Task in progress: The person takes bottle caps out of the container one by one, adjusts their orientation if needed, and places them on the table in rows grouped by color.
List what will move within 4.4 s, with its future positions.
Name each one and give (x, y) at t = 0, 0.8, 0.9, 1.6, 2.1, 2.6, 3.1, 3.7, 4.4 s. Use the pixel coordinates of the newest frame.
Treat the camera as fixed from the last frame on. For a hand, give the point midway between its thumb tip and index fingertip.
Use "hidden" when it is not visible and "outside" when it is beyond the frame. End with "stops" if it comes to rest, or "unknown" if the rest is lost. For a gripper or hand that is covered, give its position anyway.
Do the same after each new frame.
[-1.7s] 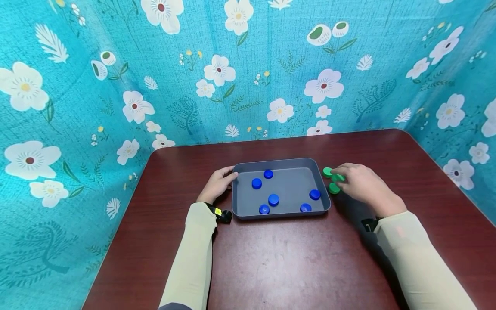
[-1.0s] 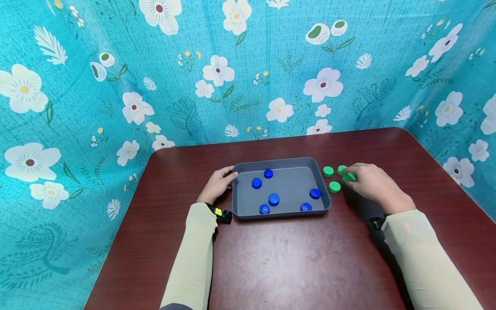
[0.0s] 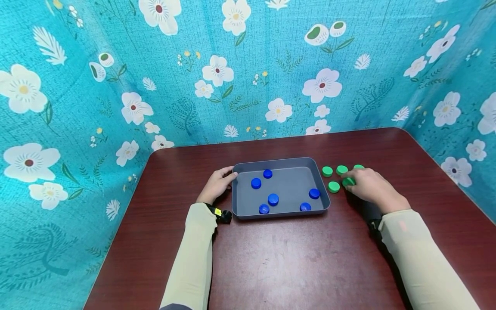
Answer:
left hand: (241, 170) (241, 170) (241, 170) (241, 170) (241, 171) (241, 171) (241, 171) (238, 163) (273, 184)
right hand: (349, 182) (348, 185) (348, 185) (338, 158) (317, 159) (315, 162) stops

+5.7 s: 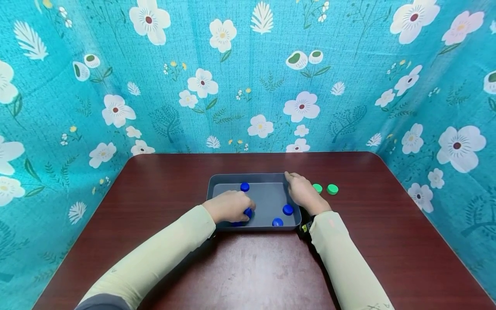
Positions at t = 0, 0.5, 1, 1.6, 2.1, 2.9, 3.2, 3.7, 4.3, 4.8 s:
blue bottle cap: (248, 213) (246, 212) (238, 201) (215, 188) (205, 185) (200, 188) stops
left hand: (256, 217) (254, 215) (246, 204) (223, 190) (213, 187) (208, 190) (207, 192) (204, 194) (207, 194) (209, 192)

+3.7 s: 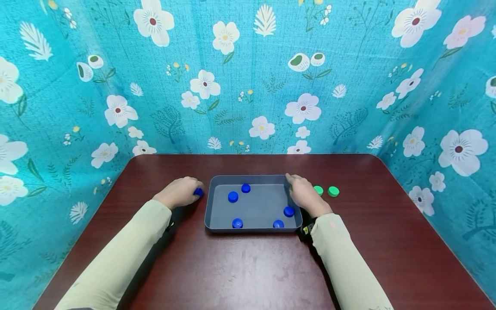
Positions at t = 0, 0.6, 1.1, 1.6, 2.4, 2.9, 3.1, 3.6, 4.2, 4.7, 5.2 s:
left hand: (205, 195) (208, 195) (210, 193) (211, 184) (227, 184) (234, 186) (237, 189) (241, 193) (242, 198) stops

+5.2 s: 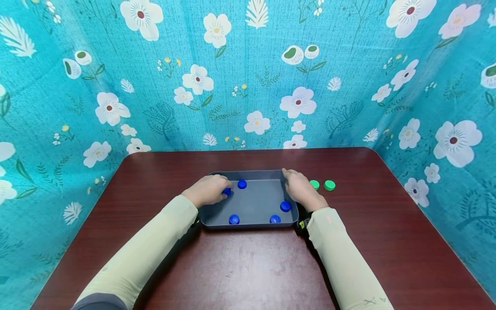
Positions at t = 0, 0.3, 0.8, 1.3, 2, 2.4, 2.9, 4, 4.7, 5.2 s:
blue bottle cap: (227, 191) (225, 189) (220, 188) (210, 184) (198, 180) (189, 182) (184, 184) stops
left hand: (234, 194) (233, 192) (227, 190) (218, 187) (205, 181) (196, 184) (191, 185) (190, 189) stops

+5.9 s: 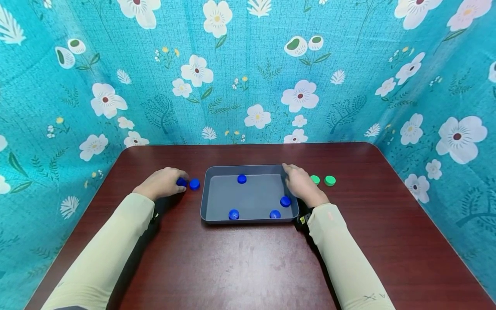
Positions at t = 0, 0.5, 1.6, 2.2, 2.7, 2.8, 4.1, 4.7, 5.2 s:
left hand: (191, 184) (191, 173) (218, 170) (231, 171) (238, 173) (240, 174) (250, 183) (250, 186) (248, 188)

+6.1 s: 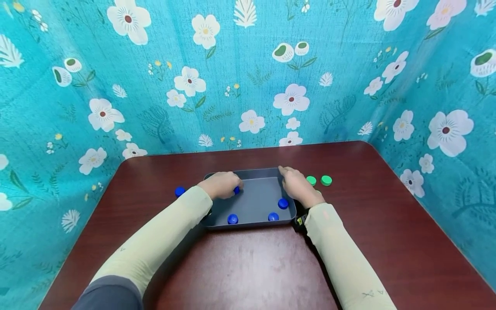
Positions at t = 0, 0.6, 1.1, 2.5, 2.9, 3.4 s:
blue bottle cap: (236, 189) (232, 185) (221, 181) (187, 178) (178, 179) (171, 184)
left hand: (242, 191) (240, 187) (229, 183) (196, 179) (185, 181) (178, 185)

